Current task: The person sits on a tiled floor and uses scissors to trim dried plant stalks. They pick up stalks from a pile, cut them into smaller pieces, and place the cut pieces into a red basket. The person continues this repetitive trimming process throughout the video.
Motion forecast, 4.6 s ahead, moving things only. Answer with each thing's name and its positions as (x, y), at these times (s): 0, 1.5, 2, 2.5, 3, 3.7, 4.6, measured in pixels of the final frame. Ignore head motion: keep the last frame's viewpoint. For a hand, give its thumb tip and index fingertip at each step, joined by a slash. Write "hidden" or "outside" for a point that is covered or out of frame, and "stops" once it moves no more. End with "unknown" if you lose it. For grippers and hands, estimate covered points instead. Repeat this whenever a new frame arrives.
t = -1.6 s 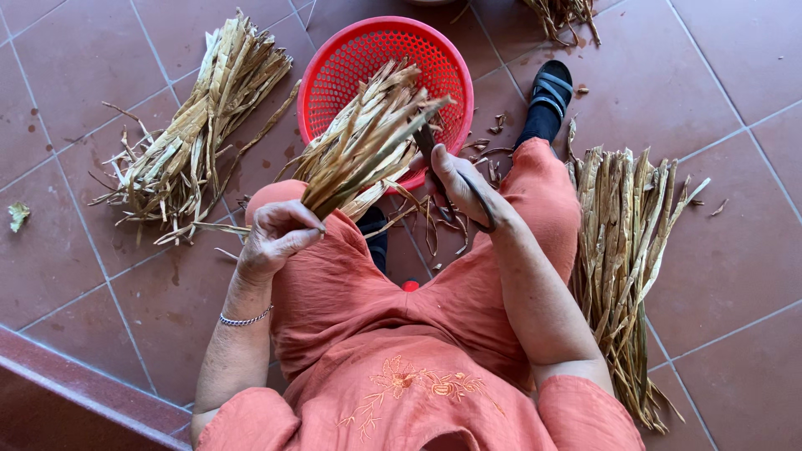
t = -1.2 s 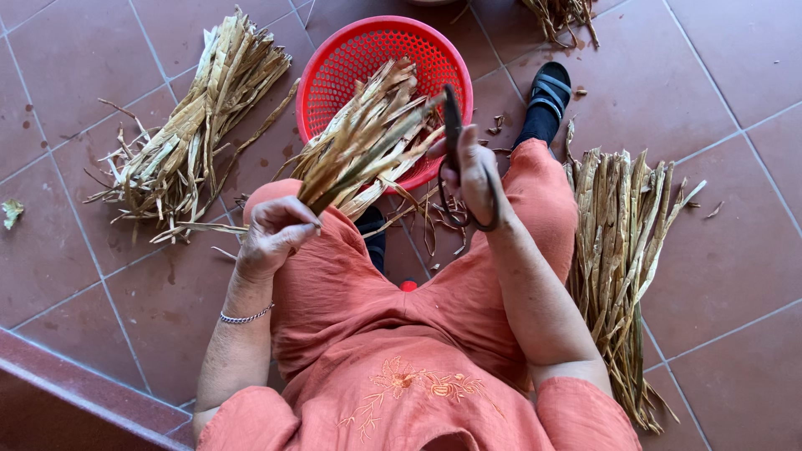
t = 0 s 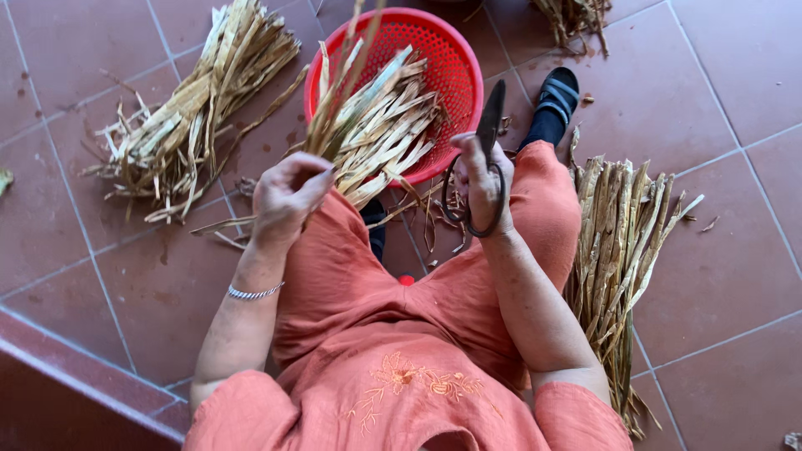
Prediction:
black metal scissors: (482, 153) (769, 259) (642, 373) (645, 348) (643, 354) (629, 342) (714, 211)
bunch of dried stalks: (330, 113) (272, 166) (314, 127) (741, 189) (619, 320) (691, 266) hidden
left hand: (330, 177)/(330, 175) (270, 70)/(269, 61) (326, 90)/(320, 78) (729, 189)/(755, 179) (604, 352)/(617, 343) (608, 284)/(647, 285) (412, 149)/(403, 146)
right hand: (471, 139)/(454, 141) (771, 232)/(768, 233) (676, 352)/(665, 356) (635, 328)/(643, 323) (646, 346)/(633, 327) (626, 341)/(641, 329) (782, 198)/(707, 175)

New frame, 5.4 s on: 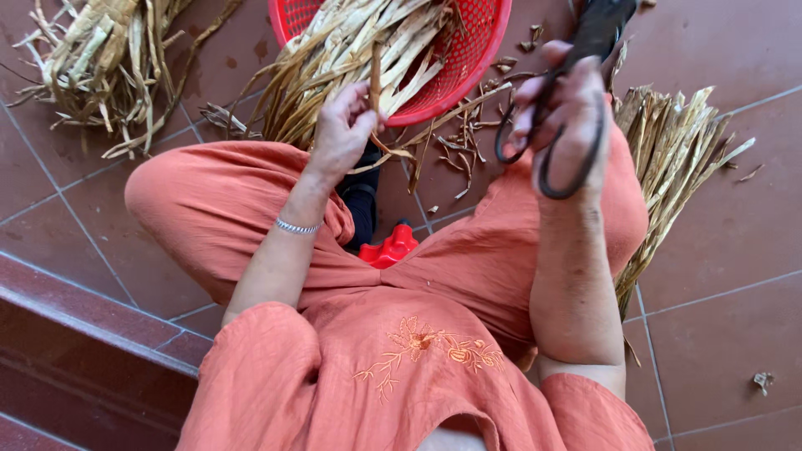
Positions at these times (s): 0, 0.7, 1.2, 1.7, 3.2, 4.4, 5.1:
black metal scissors: (566, 90) (472, 166) (575, 161) (605, 174) (500, 202) (511, 155) (488, 167)
bunch of dried stalks: (375, 94) (427, 137) (425, 162) (484, 126) (224, 112) (439, 60) (433, 118)
left hand: (372, 112)/(378, 90) (414, 153)/(425, 145) (432, 162)/(431, 149) (477, 116)/(480, 92) outside (444, 83)/(439, 80) (420, 153)/(420, 150)
right hand: (591, 65)/(548, 55) (458, 165)/(458, 140) (627, 153)/(557, 134) (661, 169)/(586, 147) (467, 202)/(484, 188) (507, 148)/(495, 136) (476, 168)/(479, 150)

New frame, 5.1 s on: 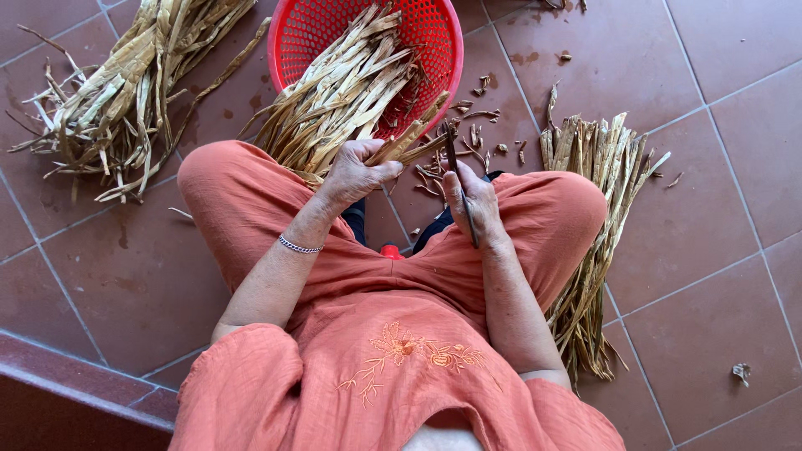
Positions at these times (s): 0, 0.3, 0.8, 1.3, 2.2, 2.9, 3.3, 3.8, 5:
black metal scissors: (456, 175) (471, 166) (467, 129) (462, 130) (463, 149) (456, 155) (450, 156) (444, 165) (550, 82)
bunch of dried stalks: (407, 138) (401, 132) (412, 151) (401, 169) (412, 168) (412, 173) (403, 169) (405, 183) (342, 78)
left hand: (398, 167)/(398, 166) (394, 164)/(400, 157) (402, 170)/(408, 157) (398, 182)/(407, 169) (411, 180)/(411, 186) (417, 189)/(425, 189) (413, 184)/(417, 192) (417, 198)/(418, 199) (354, 76)/(347, 79)
right hand: (446, 174)/(447, 164) (464, 159)/(449, 160) (448, 123)/(453, 108) (434, 132)/(443, 111) (435, 156)/(449, 135) (431, 160)/(442, 141) (427, 165)/(435, 141) (420, 166)/(432, 153) (537, 75)/(530, 73)

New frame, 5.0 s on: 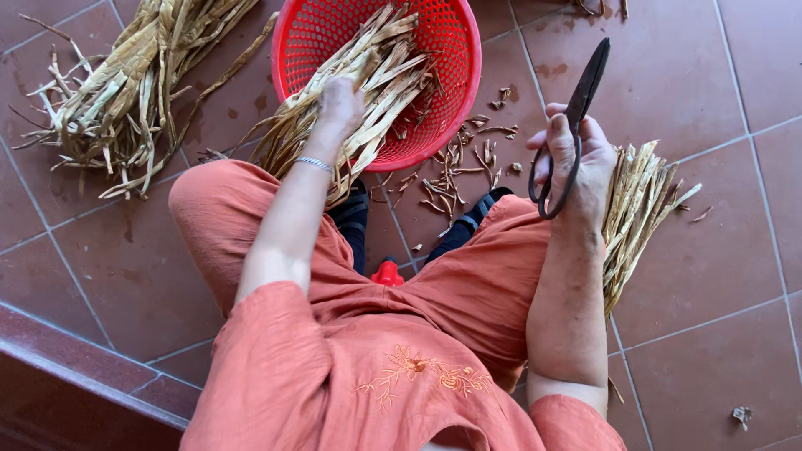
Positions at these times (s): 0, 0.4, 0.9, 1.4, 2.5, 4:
black metal scissors: (570, 125) (568, 133) (512, 108) (447, 96) (419, 95) (418, 107)
bunch of dried stalks: (351, 85) (355, 86) (375, 66) (395, 131) (356, 66) (360, 80)
left hand: (363, 84)/(357, 85) (371, 79)/(369, 74) (379, 93)/(387, 80) (393, 161)/(400, 152) (373, 66)/(380, 61) (381, 92)/(384, 73)
right hand: (556, 119)/(550, 111) (549, 132)/(550, 121) (507, 96)/(496, 88) (416, 118)/(426, 83) (406, 90)/(406, 68) (405, 94)/(409, 111)

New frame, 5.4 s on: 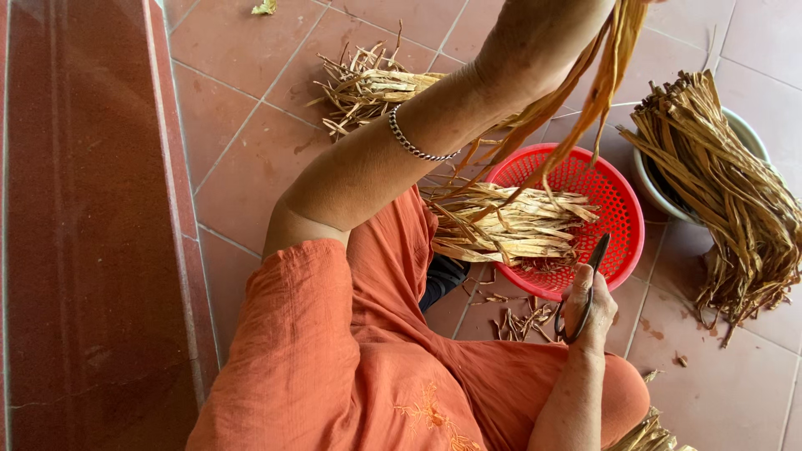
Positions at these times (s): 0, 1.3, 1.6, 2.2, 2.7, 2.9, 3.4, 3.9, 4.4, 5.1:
black metal scissors: (586, 286) (578, 283) (574, 284) (590, 295) (601, 297) (603, 306) (595, 295) (540, 289) (562, 319) (560, 327)
bunch of dried stalks: (601, 69) (499, 111) (675, 108) (480, 234) (519, 220) (552, 223) (535, 293) (538, 235) (542, 246) (542, 269)
left hand: (630, 29)/(598, 46) (683, 3)/(657, 8) (670, 65)/(649, 67) (487, 262)/(488, 239) (508, 222)/(517, 223) (537, 243)/(539, 225) (515, 329)/(529, 292) (558, 236)/(558, 242) (560, 254)/(559, 257) (555, 287)/(557, 286)
right hand: (585, 266)/(576, 272) (567, 268)/(572, 275) (563, 270)/(574, 275) (580, 279)/(587, 285) (607, 277)/(591, 277) (605, 281)/(593, 272) (570, 279)/(586, 272) (519, 299)/(531, 284) (558, 307)/(557, 290) (565, 315)/(554, 307)

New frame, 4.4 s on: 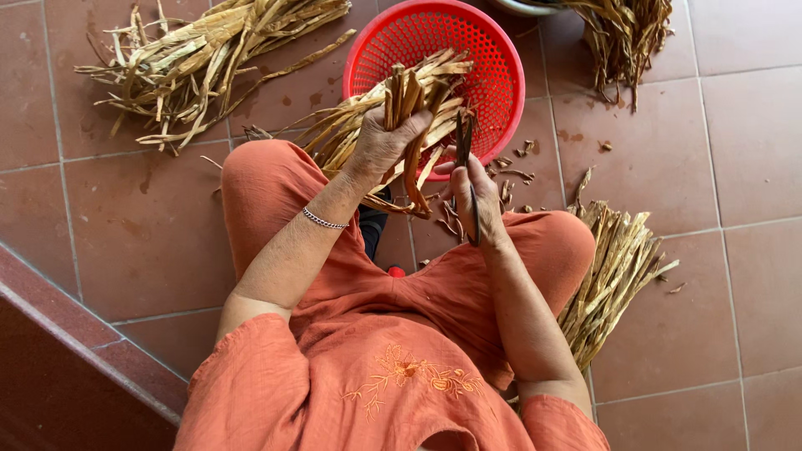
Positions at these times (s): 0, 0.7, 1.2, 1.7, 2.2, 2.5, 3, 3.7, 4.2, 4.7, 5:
black metal scissors: (467, 175) (472, 182) (473, 160) (474, 156) (468, 156) (477, 149) (494, 144) (478, 143) (459, 160) (456, 159) (479, 156)
bunch of dried stalks: (406, 119) (426, 141) (425, 132) (425, 128) (420, 129) (425, 134) (430, 135) (430, 130) (420, 129) (422, 132) (420, 140)
left hand: (426, 116)/(428, 119) (446, 150)/(448, 147) (449, 132)/(449, 130) (449, 133)/(447, 132) (441, 131)/(443, 127) (448, 143)/(444, 148) (440, 137)/(433, 102) (441, 131)/(446, 124) (433, 127)/(436, 132) (436, 132)/(442, 135) (436, 141)/(440, 143)
right hand: (456, 168)/(450, 151) (466, 170)/(460, 167) (467, 147)/(458, 148) (473, 142)/(455, 147) (472, 135)/(455, 155) (494, 123)/(468, 161) (471, 136)/(479, 122) (452, 141)/(460, 124) (453, 153)/(446, 137) (454, 155)/(447, 142) (493, 147)/(458, 151)

